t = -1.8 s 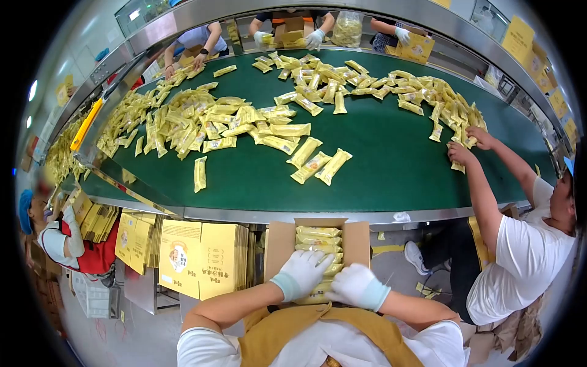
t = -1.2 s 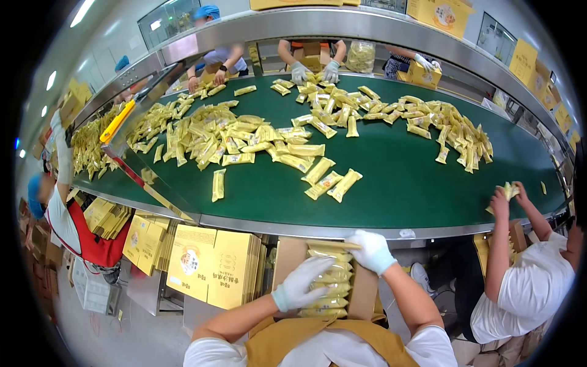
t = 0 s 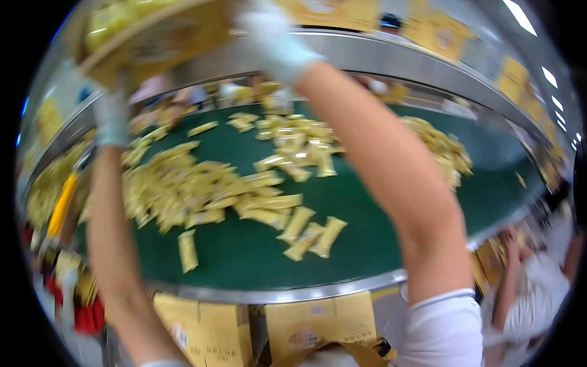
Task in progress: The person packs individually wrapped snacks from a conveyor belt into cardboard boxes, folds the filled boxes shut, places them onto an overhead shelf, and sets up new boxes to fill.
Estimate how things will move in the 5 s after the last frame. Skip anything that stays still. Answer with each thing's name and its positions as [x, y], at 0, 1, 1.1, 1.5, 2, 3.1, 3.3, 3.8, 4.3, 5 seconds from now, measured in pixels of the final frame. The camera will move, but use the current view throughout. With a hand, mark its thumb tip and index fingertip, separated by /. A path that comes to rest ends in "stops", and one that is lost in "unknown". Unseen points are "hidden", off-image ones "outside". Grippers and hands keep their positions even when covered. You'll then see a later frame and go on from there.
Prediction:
yellow cardboard snack box: [156, 37] outside stops
yellow folding cardboard carton: [321, 326] [330, 318] [331, 318] [333, 328] [342, 334] [272, 157] [245, 162] [268, 196] [377, 205] [396, 225]
pile of yellow snack packets: [252, 200] [252, 200] [252, 200] [252, 200] [252, 200] [244, 195] [240, 199] [264, 227] [266, 240] [263, 241]

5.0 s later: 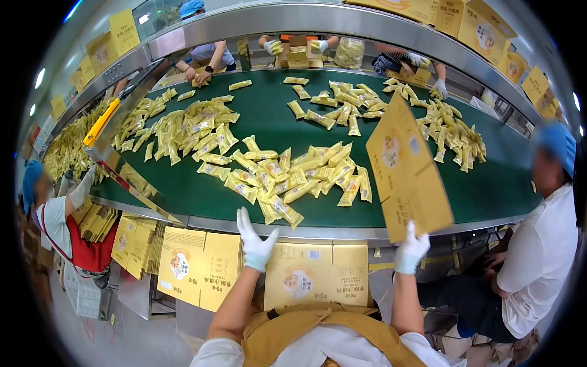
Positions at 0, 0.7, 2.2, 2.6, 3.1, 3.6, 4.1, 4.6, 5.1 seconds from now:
yellow folding cardboard carton: [408, 172] [354, 271] [309, 275] [307, 276] [331, 276] [297, 273] [293, 278] [292, 277] [295, 272]
left hand: [278, 231]/[243, 207] [303, 308]/[326, 301] [315, 276]/[320, 249] [307, 306]/[330, 267] [295, 269]/[311, 262] [281, 262]/[280, 255] [267, 268]/[274, 255] [267, 270]/[270, 273] [268, 264]/[260, 248]
right hand: [409, 223]/[411, 216] [412, 245]/[410, 234] [335, 300]/[363, 251] [349, 270]/[353, 249] [371, 269]/[370, 259] [316, 271]/[331, 247] [316, 274]/[326, 252] [321, 274]/[330, 256] [323, 269]/[332, 257]

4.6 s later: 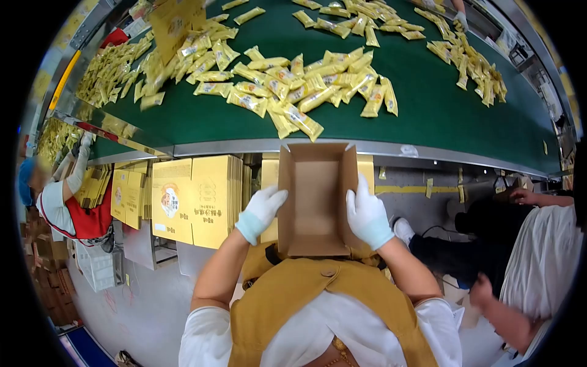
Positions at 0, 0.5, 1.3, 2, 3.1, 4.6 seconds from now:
yellow folding cardboard carton: [317, 199] [316, 194] [293, 189] stops
pile of yellow snack packets: [298, 84] [298, 84] [309, 67] [320, 59] stops
bunch of yellow snack packets: hidden hidden hidden [265, 102] [244, 99] [248, 73]
bunch of yellow snack packets: hidden hidden hidden [374, 100] [308, 97] [296, 107]
left hand: [285, 193]/[288, 196] [283, 186]/[273, 168] [289, 105]/[297, 80] [279, 124]/[271, 103] [248, 114]/[235, 108] [259, 90]/[246, 68]
right hand: [351, 194]/[360, 172] [347, 190]/[355, 176] [328, 94]/[337, 79] [371, 111]/[381, 97] [322, 107]/[323, 99] [301, 127]/[304, 103]

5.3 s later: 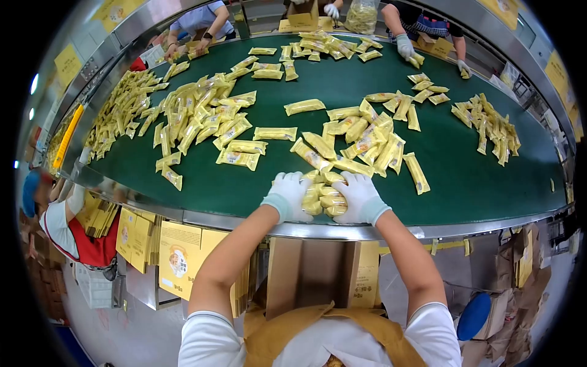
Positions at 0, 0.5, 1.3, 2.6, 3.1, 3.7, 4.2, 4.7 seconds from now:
pile of yellow snack packets: [360, 139] [360, 139] [360, 139] [360, 139] [360, 139] [360, 139] [322, 134] [309, 125]
bunch of yellow snack packets: [311, 194] [314, 198] [276, 226] [323, 259] [309, 256] [302, 257] stops
bunch of yellow snack packets: [334, 195] [344, 199] [313, 280] [300, 290] stops
small bunch of yellow snack packets: hidden hidden hidden hidden hidden hidden [301, 154] [277, 187]
small bunch of yellow snack packets: hidden hidden hidden hidden hidden hidden [346, 159] [332, 171]
left hand: [308, 217]/[305, 182] [311, 220]/[309, 180] [283, 246]/[275, 195] [321, 278]/[327, 243] [321, 269]/[326, 244] [283, 193]/[287, 184] [314, 168]/[308, 142] [272, 187]/[273, 170]
right hand: [339, 217]/[336, 186] [344, 223]/[349, 177] [328, 297]/[319, 257] [298, 311]/[300, 277] [294, 310]/[301, 283] [403, 180]/[406, 169] [329, 146]/[342, 130] [314, 190]/[318, 162]

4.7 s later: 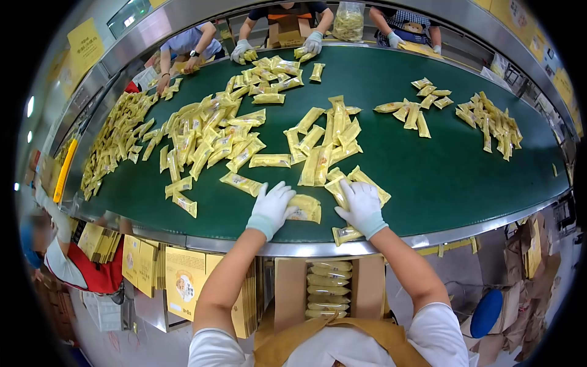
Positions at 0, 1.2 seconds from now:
small bunch of yellow snack packets: [301, 208] [248, 186]
left hand: [296, 209]/[294, 191] [244, 193]/[246, 180]
right hand: [339, 209]/[341, 180] [348, 186]/[348, 179]

